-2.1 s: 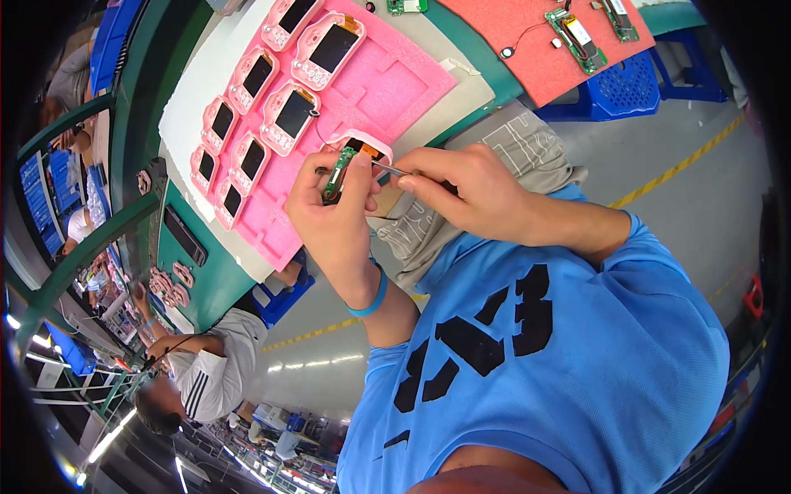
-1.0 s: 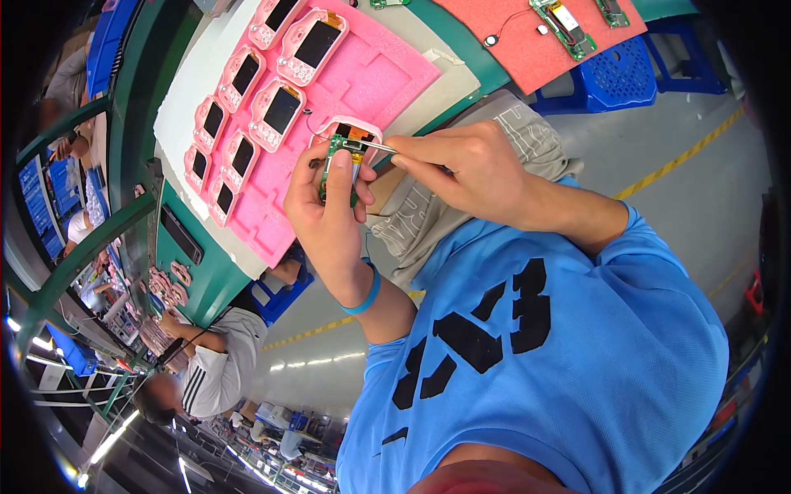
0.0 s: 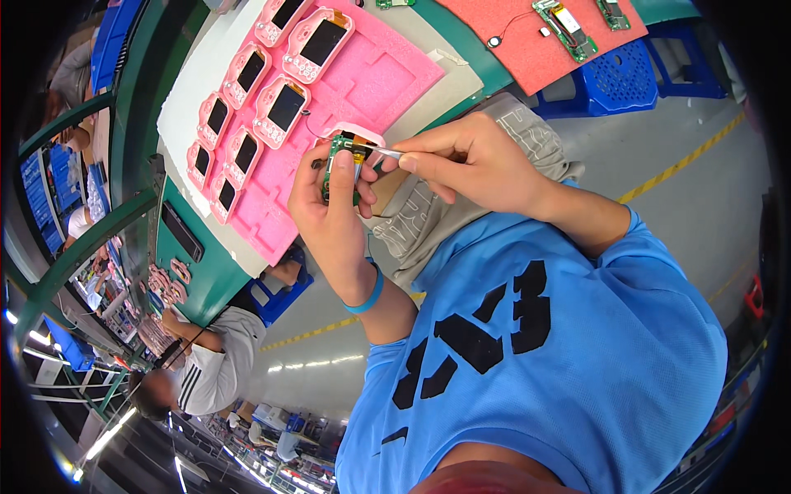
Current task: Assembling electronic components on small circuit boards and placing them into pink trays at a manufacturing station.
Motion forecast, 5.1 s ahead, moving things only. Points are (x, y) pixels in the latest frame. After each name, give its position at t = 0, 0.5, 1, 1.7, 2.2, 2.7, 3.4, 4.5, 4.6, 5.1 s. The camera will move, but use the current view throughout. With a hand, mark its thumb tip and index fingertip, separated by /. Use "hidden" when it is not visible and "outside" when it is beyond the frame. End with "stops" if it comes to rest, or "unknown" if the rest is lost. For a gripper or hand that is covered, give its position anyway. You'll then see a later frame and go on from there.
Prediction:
metal tweezers: (389, 153) (391, 150) (391, 148) (393, 148) (391, 145) (393, 149) (394, 153) (381, 112) (370, 114) (367, 98)
green circuit board with battery: (344, 164) (344, 164) (345, 164) (345, 164) (346, 163) (346, 165) (337, 163) (357, 128) (358, 121) (361, 106)
pink casing with screen: (355, 141) (355, 139) (355, 135) (356, 136) (357, 133) (357, 136) (354, 139) (384, 139) (378, 131) (372, 117)
left hand: (343, 153)/(343, 140) (343, 155)/(343, 140) (344, 155)/(344, 140) (348, 155)/(346, 141) (348, 154)/(345, 140) (349, 153)/(349, 141) (346, 142)/(342, 139) (341, 160)/(321, 131) (357, 159)/(334, 127) (375, 146)/(306, 129)
right hand: (409, 163)/(391, 166) (407, 163)/(389, 168) (414, 155)/(400, 141) (417, 156)/(403, 144) (418, 153)/(406, 139) (417, 156)/(402, 144) (414, 162)/(400, 155) (389, 117)/(353, 108) (379, 124)/(339, 114) (378, 99)/(334, 98)

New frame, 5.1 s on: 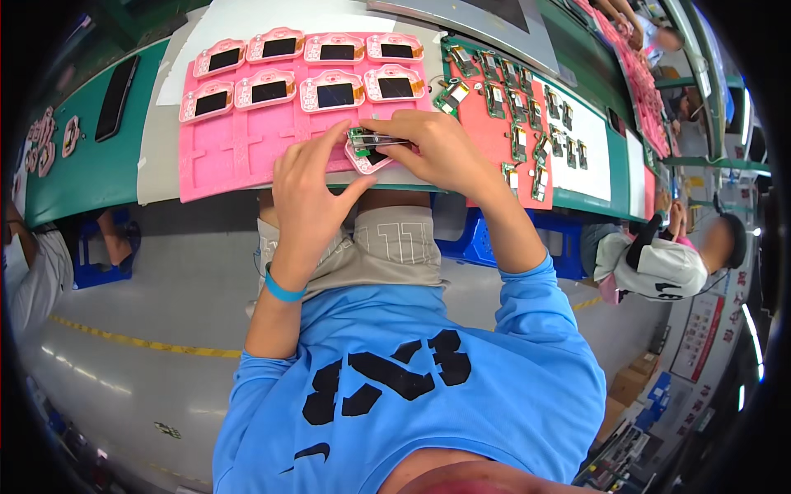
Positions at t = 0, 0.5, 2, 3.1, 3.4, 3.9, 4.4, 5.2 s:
metal tweezers: (386, 141) (378, 154) (412, 173) (513, 194) (417, 224) (407, 122) (449, 168) (445, 175)
green circuit board with battery: (367, 143) (361, 149) (364, 127) outside stops
pink casing with screen: (371, 154) (363, 145) (364, 127) outside stops
green circuit board with battery: (509, 179) (509, 179) (509, 179) (492, 184) (367, 210) (289, 224) (360, 166) (392, 124)
pink casing with screen: (393, 86) (393, 86) (393, 86) (393, 86) (393, 86) (396, 104) (397, 145) (397, 145)
left hand: (356, 174)/(341, 121) (360, 173)/(342, 124) (334, 157)/(311, 104) (384, 292)/(407, 257) (397, 216)/(404, 192) (291, 201)/(312, 212) (373, 161)/(379, 172) (406, 133)/(400, 140)
right hand: (390, 148)/(368, 122) (394, 156)/(368, 134) (415, 183)/(406, 153) (495, 198)/(500, 192) (406, 226)/(396, 218) (399, 124)/(397, 108) (455, 182)/(437, 178) (450, 189)/(433, 185)

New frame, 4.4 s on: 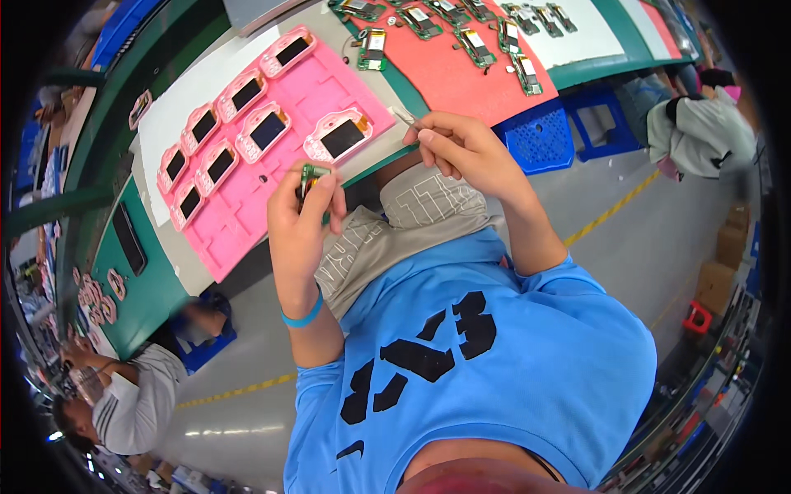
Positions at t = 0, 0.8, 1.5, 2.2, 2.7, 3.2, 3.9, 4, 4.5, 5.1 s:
metal tweezers: (409, 122) (409, 132) (372, 159) (367, 157) (365, 159) (363, 166) (373, 160) (393, 145) (369, 152) (372, 137)
green circuit board with battery: (313, 185) (317, 128) (312, 134) (311, 133) (305, 166) (323, 168) (325, 143) (337, 133) (351, 149) (360, 133)
pink casing with screen: (339, 137) (339, 137) (339, 137) (339, 137) (339, 137) (336, 149) (345, 135) (358, 127) stops
left hand: (324, 171)/(338, 175) (338, 125)/(343, 131) (339, 136)/(329, 121) (338, 135)/(329, 120) (320, 156)/(321, 147) (331, 164)/(338, 157) (343, 134)/(348, 138) (352, 124)/(357, 136) (321, 79)/(369, 123) (365, 157)/(325, 108)
right hand: (423, 132)/(405, 138) (422, 143)/(403, 149) (381, 170)/(375, 185) (373, 165)/(368, 186) (375, 173)/(363, 186) (379, 181)/(367, 165) (391, 177)/(375, 160) (414, 167)/(398, 148) (372, 144)/(340, 130) (386, 135)/(358, 116)

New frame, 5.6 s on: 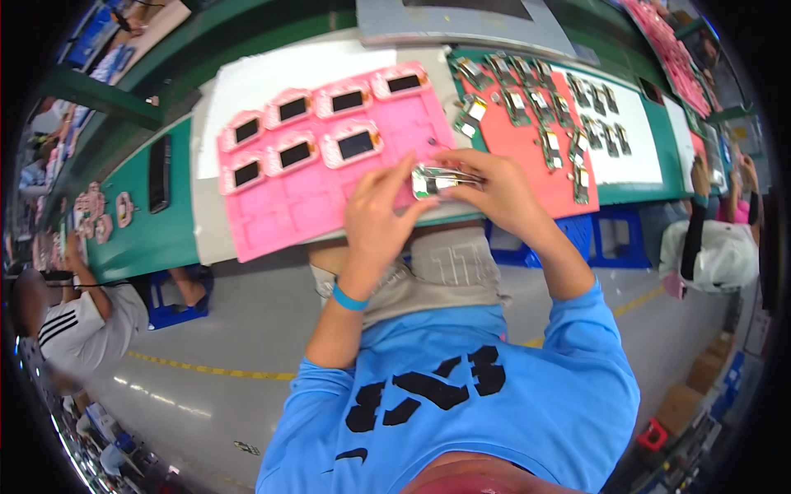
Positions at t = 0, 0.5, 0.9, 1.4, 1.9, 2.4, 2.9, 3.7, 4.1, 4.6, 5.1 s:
metal tweezers: (455, 178) (452, 197) (431, 200) hidden hidden hidden (550, 268) (484, 321) (573, 319) (513, 264) (499, 241)
green circuit board with battery: (436, 182) (394, 169) (276, 103) (201, 70) stops
pink casing with screen: (439, 180) (392, 169) (250, 30) (200, 71) stops
green circuit board with battery: (581, 184) (581, 184) (581, 184) (581, 184) (560, 183) (575, 196) (536, 224) (470, 271) (475, 293) (407, 307) (420, 206)
pink casing with screen: (352, 144) (352, 144) (352, 144) (352, 144) (337, 153) (424, 170) (434, 174) stops
left hand: (429, 202)/(407, 156) (376, 199)/(359, 156) (247, 40)/(253, 34) (195, 78)/(189, 68) (317, 196)/(314, 171) (386, 200)/(397, 185) (515, 272)/(530, 243) (458, 246)/(475, 249) (471, 264)/(475, 282) (397, 268)/(404, 287) (427, 198)/(421, 200)
right hand: (457, 187)/(448, 159) (461, 204)/(446, 181) (448, 204)/(441, 189) (541, 200)/(546, 185) (542, 208)/(558, 186) (557, 219)/(565, 196) (525, 251)/(535, 238) (476, 319)/(479, 304) (587, 314)/(567, 311) (527, 254)/(503, 255) (509, 231)/(487, 238)

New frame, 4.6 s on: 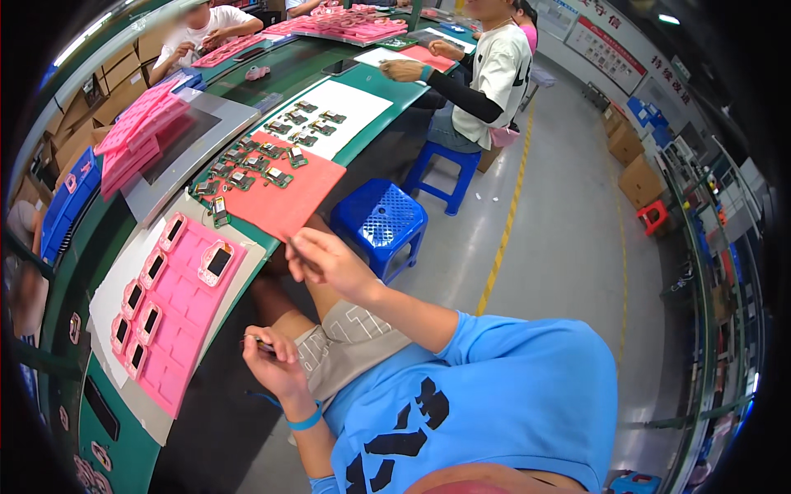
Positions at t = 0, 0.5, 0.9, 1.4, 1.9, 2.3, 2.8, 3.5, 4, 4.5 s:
metal tweezers: (300, 256) (290, 256) (274, 266) (248, 269) (248, 268) (249, 274) (240, 272) (243, 274) (244, 274) hidden
green circuit board with battery: (265, 346) (198, 264) (205, 237) (199, 233) (199, 232) (199, 236) (199, 242) (203, 247) stops
left hand: (248, 333)/(264, 342) (215, 272)/(219, 279) (223, 256)/(215, 256) (220, 263)/(213, 260) (221, 263)/(214, 259) (221, 264)/(214, 260) (218, 269)/(216, 263) (221, 277)/(226, 274) (226, 279)/(229, 276) (227, 280)/(230, 277)
right hand: (298, 240)/(290, 258) (288, 244)/(283, 263) (267, 251)/(267, 268) (242, 260)/(247, 275) (242, 259)/(248, 274) (241, 265)/(245, 278) (244, 269)/(247, 281) (254, 278)/(253, 279) (255, 278)/(255, 279) unknown

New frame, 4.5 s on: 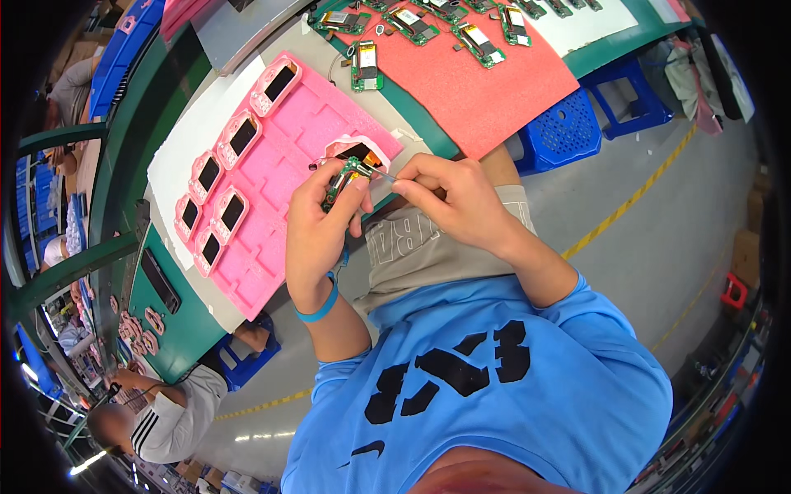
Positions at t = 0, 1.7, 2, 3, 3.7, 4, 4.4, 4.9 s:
left hand: (361, 183)/(364, 171) (363, 185)/(367, 176) (355, 180)/(359, 170) (374, 181)/(380, 173) stops

